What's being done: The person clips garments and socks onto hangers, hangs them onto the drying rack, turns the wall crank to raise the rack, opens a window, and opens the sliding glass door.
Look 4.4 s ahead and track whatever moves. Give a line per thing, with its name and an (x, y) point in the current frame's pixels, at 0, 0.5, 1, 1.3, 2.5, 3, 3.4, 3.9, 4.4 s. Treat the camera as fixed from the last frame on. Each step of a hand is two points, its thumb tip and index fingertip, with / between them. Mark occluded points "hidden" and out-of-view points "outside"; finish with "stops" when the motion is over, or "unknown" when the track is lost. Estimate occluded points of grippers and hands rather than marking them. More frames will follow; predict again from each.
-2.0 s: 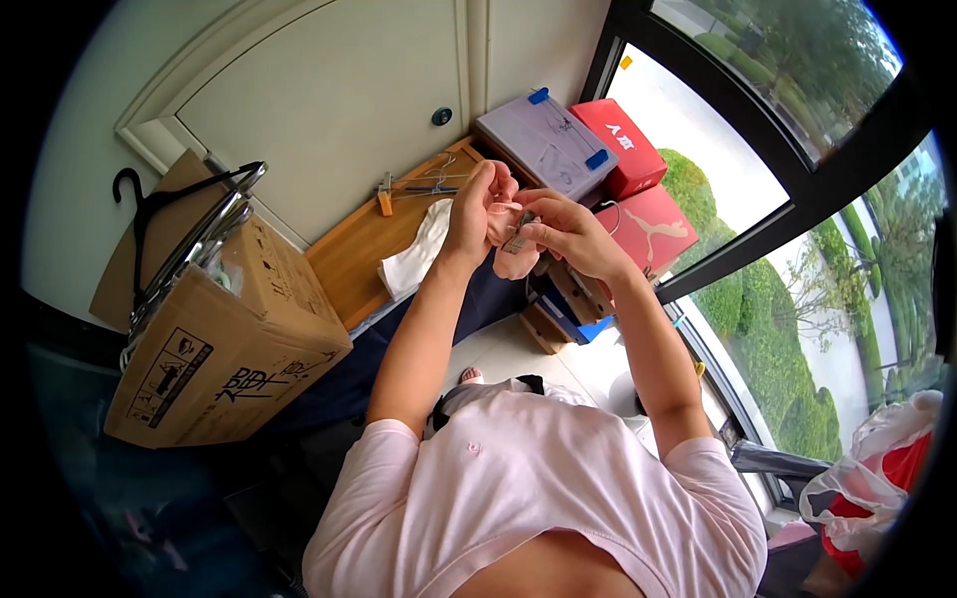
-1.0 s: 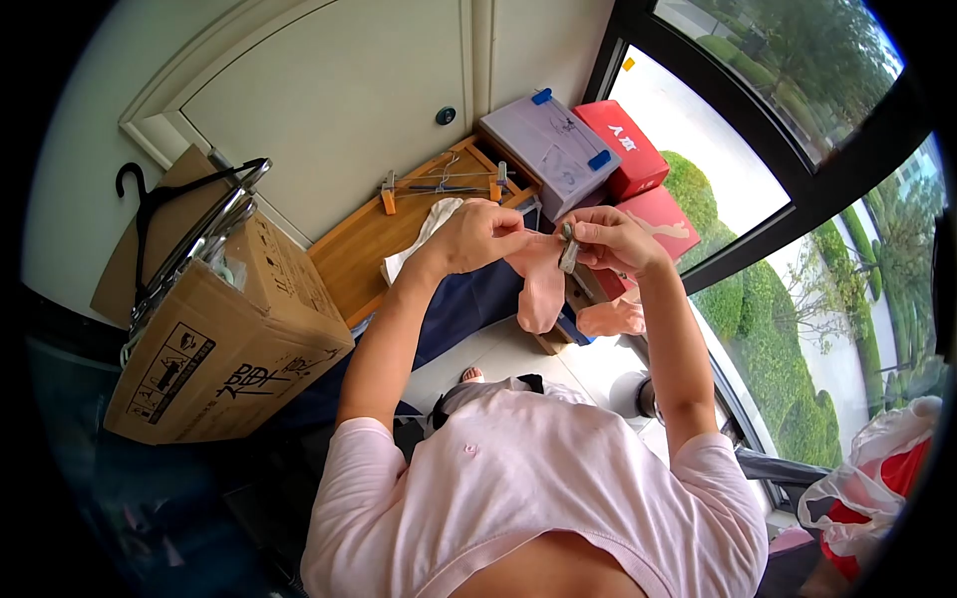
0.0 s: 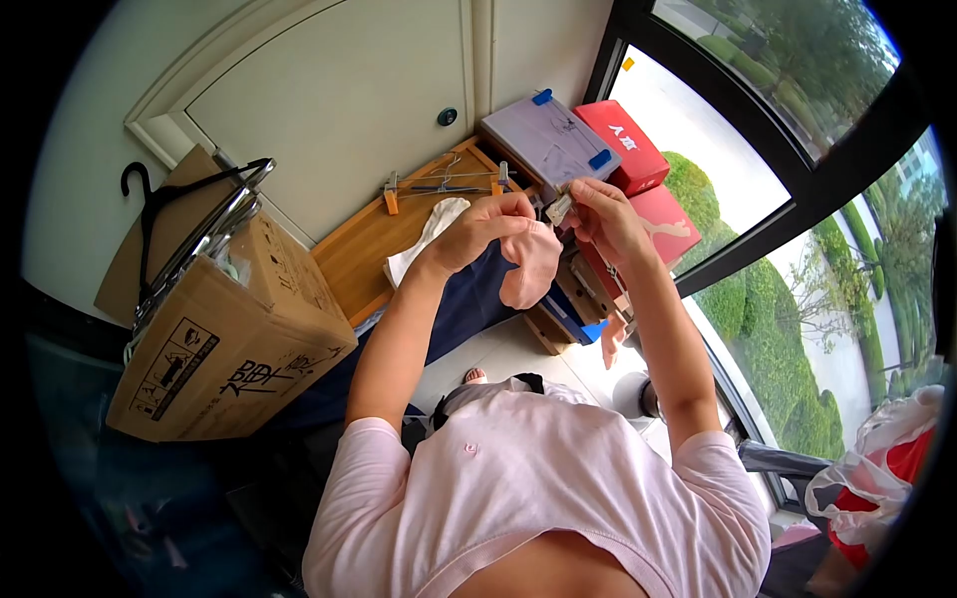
peach sock: (531, 265) (531, 268) (563, 230) (617, 211) (767, 229) (796, 237) (794, 233) (803, 241) (821, 209)
peach sock: (613, 338) (617, 339) (679, 315) (734, 319) (804, 420) (819, 429) (818, 428) (819, 428) (833, 394)
metal clip hanger: (606, 260) (607, 262) (632, 228) (727, 227) (867, 307) (889, 313) (882, 317) (888, 318) (902, 283)
left hand: (526, 226)/(527, 231) (527, 215)/(533, 221) (579, 182)/(578, 200) (644, 143)/(646, 166) (750, 214)/(748, 216) (782, 216)/(769, 225) (777, 181)/(772, 190) (795, 221)/(780, 226) (796, 350)/(803, 321)
right hand: (574, 183)/(567, 194) (571, 188)/(560, 201) (631, 181)/(642, 146) (782, 285)/(780, 267) (854, 397)/(849, 400) (870, 410)/(864, 413) (864, 410)/(857, 412) (867, 412)/(861, 415) (881, 376)/(875, 375)

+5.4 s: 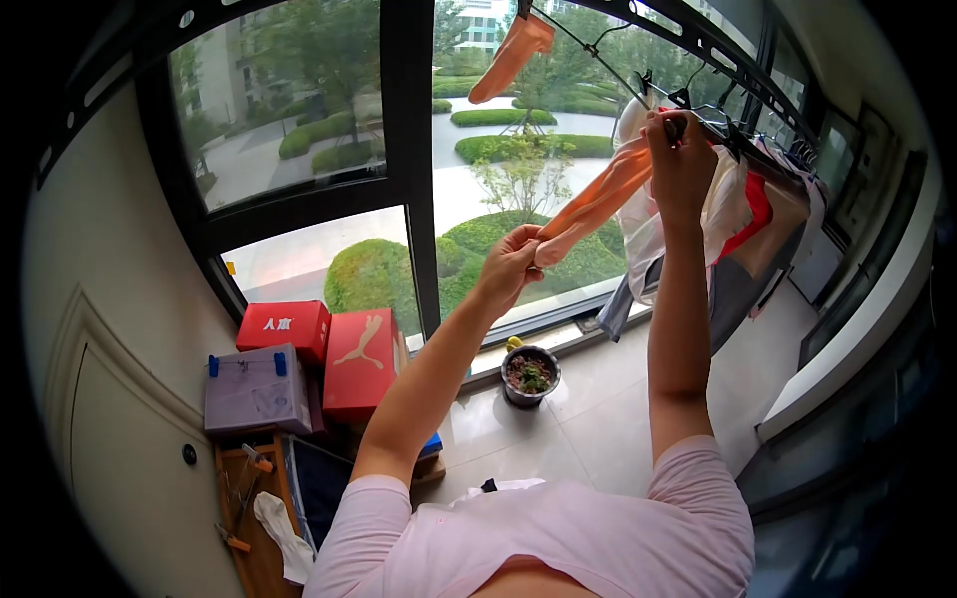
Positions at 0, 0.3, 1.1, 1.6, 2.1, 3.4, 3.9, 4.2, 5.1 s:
peach sock: (511, 57) (522, 80) (563, 115) stops
peach sock: (597, 202) (606, 206) (592, 216) (595, 217) (567, 259) stops
metal clip hanger: (592, 51) (580, 62) (581, 83) (581, 83) hidden hidden hidden hidden hidden
white sock: (284, 535) (284, 535) (284, 535) (284, 535) (284, 535) (259, 541) (252, 537) (271, 508) (289, 490)
white sock: hidden hidden hidden hidden hidden (253, 544) (251, 547) (269, 522) (284, 502)
metal clip hanger: (238, 493) (238, 493) (238, 493) (238, 493) (238, 493) (231, 507) (178, 467) (177, 486) (190, 480)
left hand: (541, 236)/(548, 235) (555, 248)/(563, 254) (565, 266)/(572, 250) (541, 274)/(553, 272) (305, 441)/(312, 438) (241, 556)/(236, 555) (204, 530)/(210, 526) (203, 500)/(225, 489) (210, 471)/(237, 460)
right hand: (650, 115)/(659, 124) (647, 113)/(673, 101) (594, 246)/(596, 253) (602, 251)/(624, 240) (312, 436)/(304, 429) (236, 474)/(237, 465) (236, 455)/(235, 448) (239, 460)/(231, 449) (256, 444)/(248, 434)

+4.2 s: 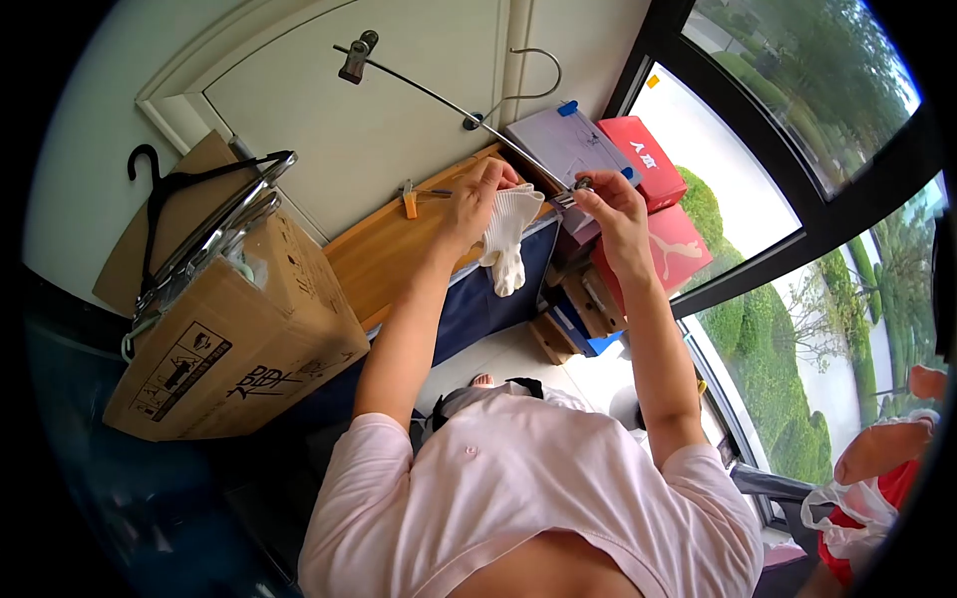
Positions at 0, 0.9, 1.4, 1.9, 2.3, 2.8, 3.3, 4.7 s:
white sock: (508, 236) (551, 252) (552, 255) (552, 251) (549, 249) (549, 252) (540, 228) (599, 241)
white sock: (510, 247) (559, 261) (562, 262) (566, 258) (565, 253) (572, 263) (611, 252) (687, 341)
metal clip hanger: (481, 124) (508, 138) (513, 133) (517, 135) (516, 137) (509, 144) (530, 190) (685, 270)
left hand: (493, 162)/(513, 182) (555, 163)/(567, 187) (560, 167)/(574, 197) (571, 174)/(573, 207) (580, 186)/(571, 205) (577, 187)/(580, 208) (520, 156)/(558, 179) (593, 160)/(630, 175)
right hand: (578, 192)/(579, 177) (617, 209)/(617, 195) (624, 205)/(622, 190) (624, 207)/(623, 192) (622, 207)/(623, 193) (622, 207)/(620, 192) (641, 208)/(635, 190) (672, 218)/(668, 208)

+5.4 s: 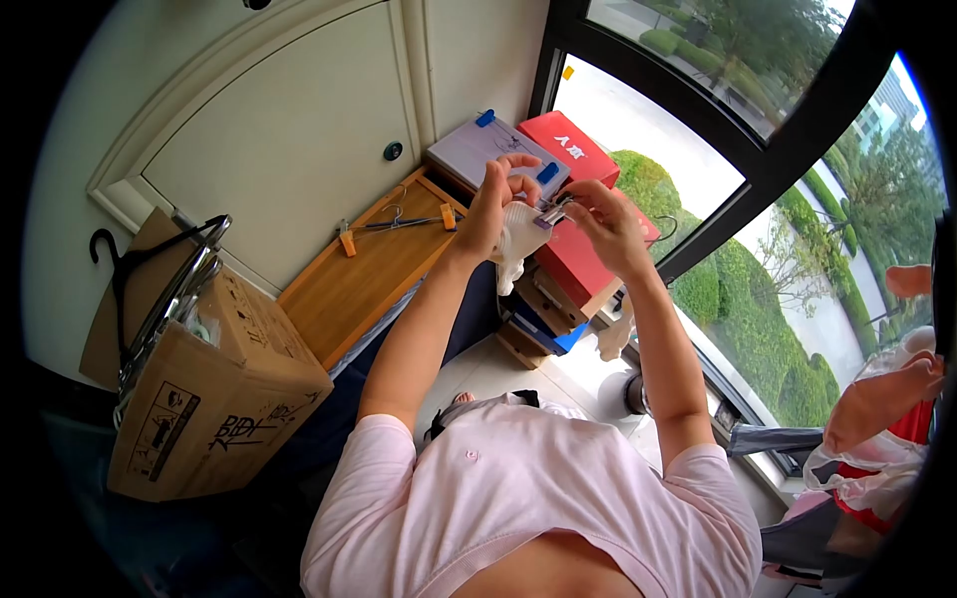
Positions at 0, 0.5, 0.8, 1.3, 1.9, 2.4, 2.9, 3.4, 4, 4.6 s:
white sock: (517, 242) (551, 255) (505, 197) (513, 168) (656, 149) (799, 146) (860, 124) (819, 119) (824, 137) (824, 137)
white sock: (615, 332) (642, 368) (632, 284) (648, 280) (739, 339) (814, 354) (854, 315) (857, 323) (903, 339) (903, 339)
metal clip hanger: (606, 251) (607, 242) (603, 192) (592, 144) (773, 186) (900, 183) hidden (907, 131) (913, 144) (913, 144)
left hand: (486, 159)/(538, 166) (558, 188)/(554, 200) (507, 132)/(518, 144) (491, 97)/(506, 106) (632, 160)/(629, 171) (756, 160)/(758, 178) (706, 164)/(709, 179) (657, 203)/(660, 217) (593, 197)/(598, 214) (455, 130)/(466, 133)
right hand: (572, 204)/(570, 193) (604, 191)/(609, 164) (712, 215)/(702, 198) (686, 199)/(682, 169) (815, 285)/(827, 273) (906, 315)/(923, 312) unknown

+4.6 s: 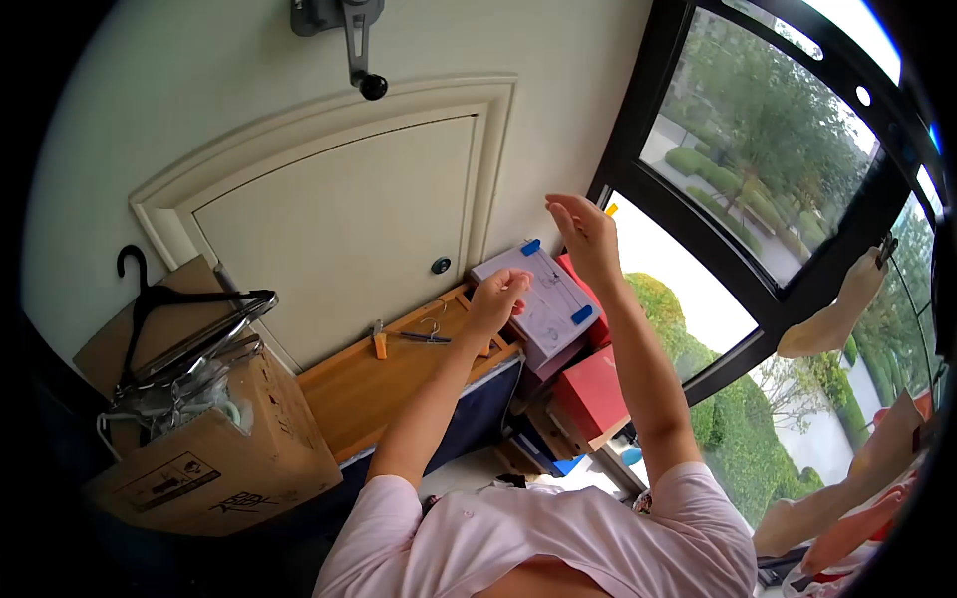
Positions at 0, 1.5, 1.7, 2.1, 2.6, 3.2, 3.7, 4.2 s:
gray crank handle with black knob: (360, 52) (326, 25) outside (394, 26) outside outside (312, 14) (350, 38)
left hand: (522, 279)/(530, 282) (267, 67)/(272, 50) (230, 58)/(230, 41) (272, 50)/(272, 34) (260, 58)/(263, 43) (275, 70)/(273, 53) (241, 67)/(244, 46) (254, 77)/(255, 60)
right hand: (555, 207)/(552, 200) (294, 89)/(310, 75) outside (412, 49)/(433, 52) outside outside (262, 69)/(281, 54) (337, 86)/(361, 78)

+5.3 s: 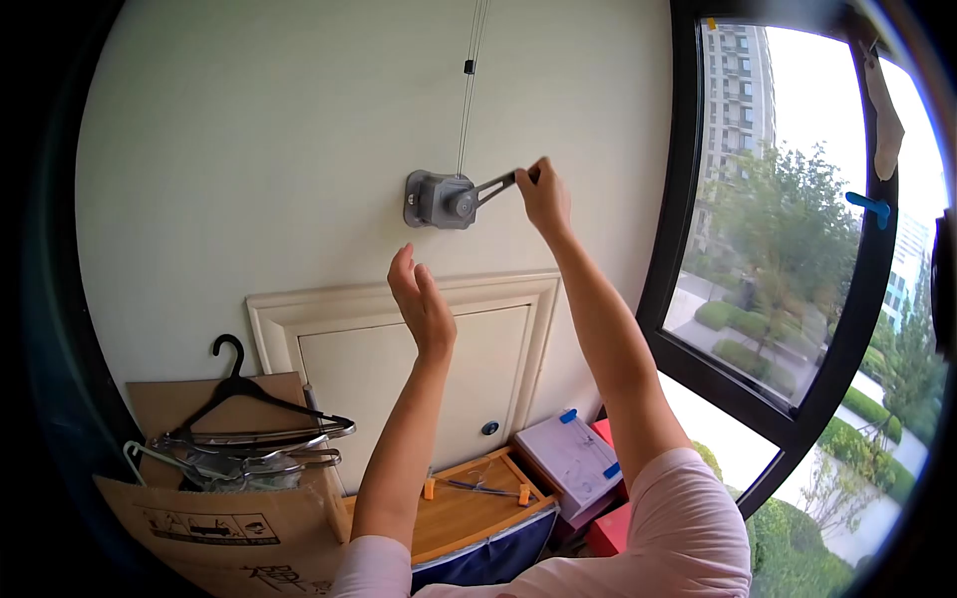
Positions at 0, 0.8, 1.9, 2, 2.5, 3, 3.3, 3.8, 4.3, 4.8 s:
gray crank handle with black knob: (496, 187) (490, 228) (439, 215) (420, 189) (457, 243) (496, 187) (445, 232) (497, 212) (420, 172) (460, 245)
left hand: (421, 266)/(409, 248) (413, 255)/(402, 234) (401, 206)/(406, 188) (383, 197)/(387, 175) (424, 206)/(429, 191) (410, 191)/(411, 174) (415, 218)/(420, 200) (435, 211)/(437, 189) (396, 209)/(388, 181) (430, 242)/(428, 219)
right hand: (519, 171)/(532, 178) (508, 243)/(521, 251) (402, 244)/(411, 234) (393, 185)/(409, 180) (450, 280)/(466, 279) (522, 168)/(532, 179) (421, 277)/(433, 269) (523, 213)/(534, 222) (405, 162)/(421, 161) (460, 273)/(475, 280)

